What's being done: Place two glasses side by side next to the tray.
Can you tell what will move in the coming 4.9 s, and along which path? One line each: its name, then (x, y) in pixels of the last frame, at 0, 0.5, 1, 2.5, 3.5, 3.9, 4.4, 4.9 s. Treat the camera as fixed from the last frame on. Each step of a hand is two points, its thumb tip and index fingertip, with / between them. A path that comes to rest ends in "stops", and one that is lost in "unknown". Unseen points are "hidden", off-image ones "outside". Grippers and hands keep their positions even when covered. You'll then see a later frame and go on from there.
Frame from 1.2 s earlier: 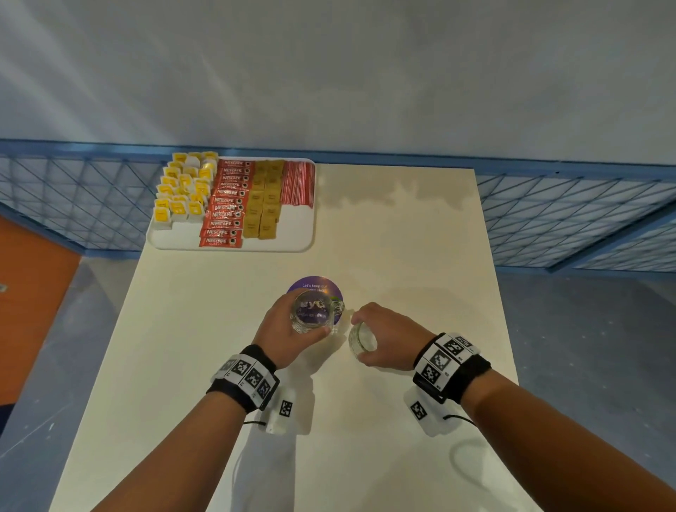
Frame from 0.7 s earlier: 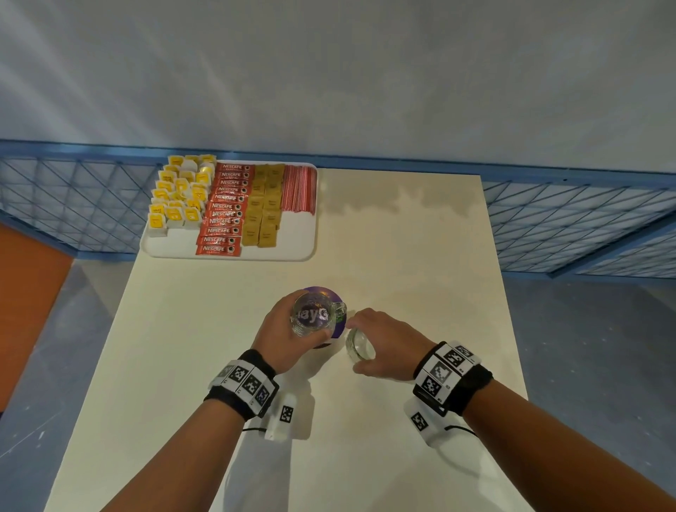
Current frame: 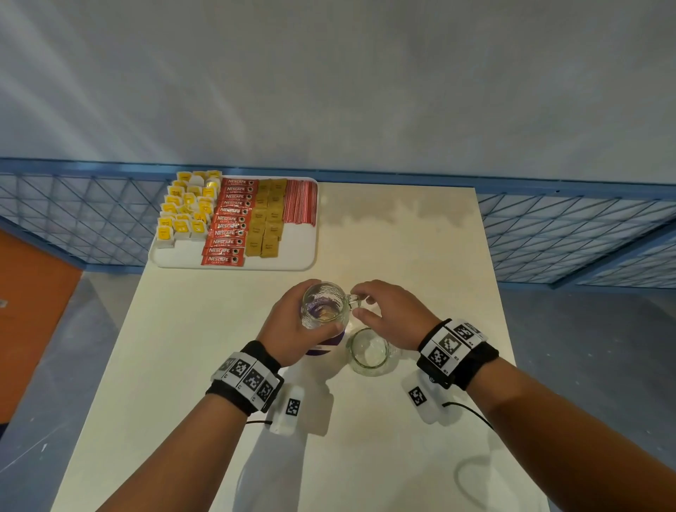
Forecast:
clear glass mug: (325, 307) (334, 287) (337, 248) (336, 195) stops
left hand: (342, 325)/(327, 287) (342, 302)/(323, 265) (336, 261)/(324, 233) (331, 207)/(328, 183) (330, 217)/(325, 198) (344, 269)/(345, 256) (358, 343)/(354, 323) (369, 375)/(357, 334)
right hand: (354, 309)/(350, 294) (360, 283)/(354, 284) (361, 247)/(357, 246) (359, 196)/(355, 194) (368, 222)/(369, 213) (381, 278)/(376, 272) (390, 337)/(384, 329) (395, 355)/(388, 348)

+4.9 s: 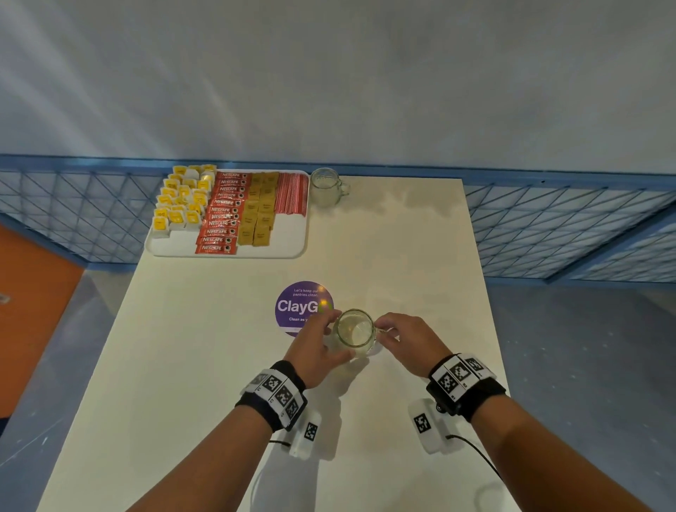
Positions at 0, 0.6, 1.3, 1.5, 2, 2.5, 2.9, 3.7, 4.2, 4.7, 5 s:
clear glass mug: (355, 331) (338, 304) (325, 260) (325, 256) (324, 241) (324, 229) (324, 229) (324, 229) (324, 229) (324, 226) (324, 217)
left hand: (354, 353)/(342, 316) (336, 320)/(331, 293) (322, 271)/(313, 243) (322, 265)/(311, 236) (319, 248)/(311, 222) (317, 221)/(310, 203) (316, 190)/(312, 171) (320, 188)/(314, 172) (317, 197)/(312, 185) (318, 234)/(317, 206) (319, 224)/(317, 197)
right hand: (379, 334)/(373, 328) (361, 305)/(358, 302) (345, 258)/(342, 257) (345, 253)/(343, 248) (343, 238)/(340, 234) (342, 215)/(340, 212) (348, 186)/(346, 178) (350, 181)/(345, 180) (341, 202)/(339, 201) (342, 223)/(339, 220) (343, 212)/(339, 211)

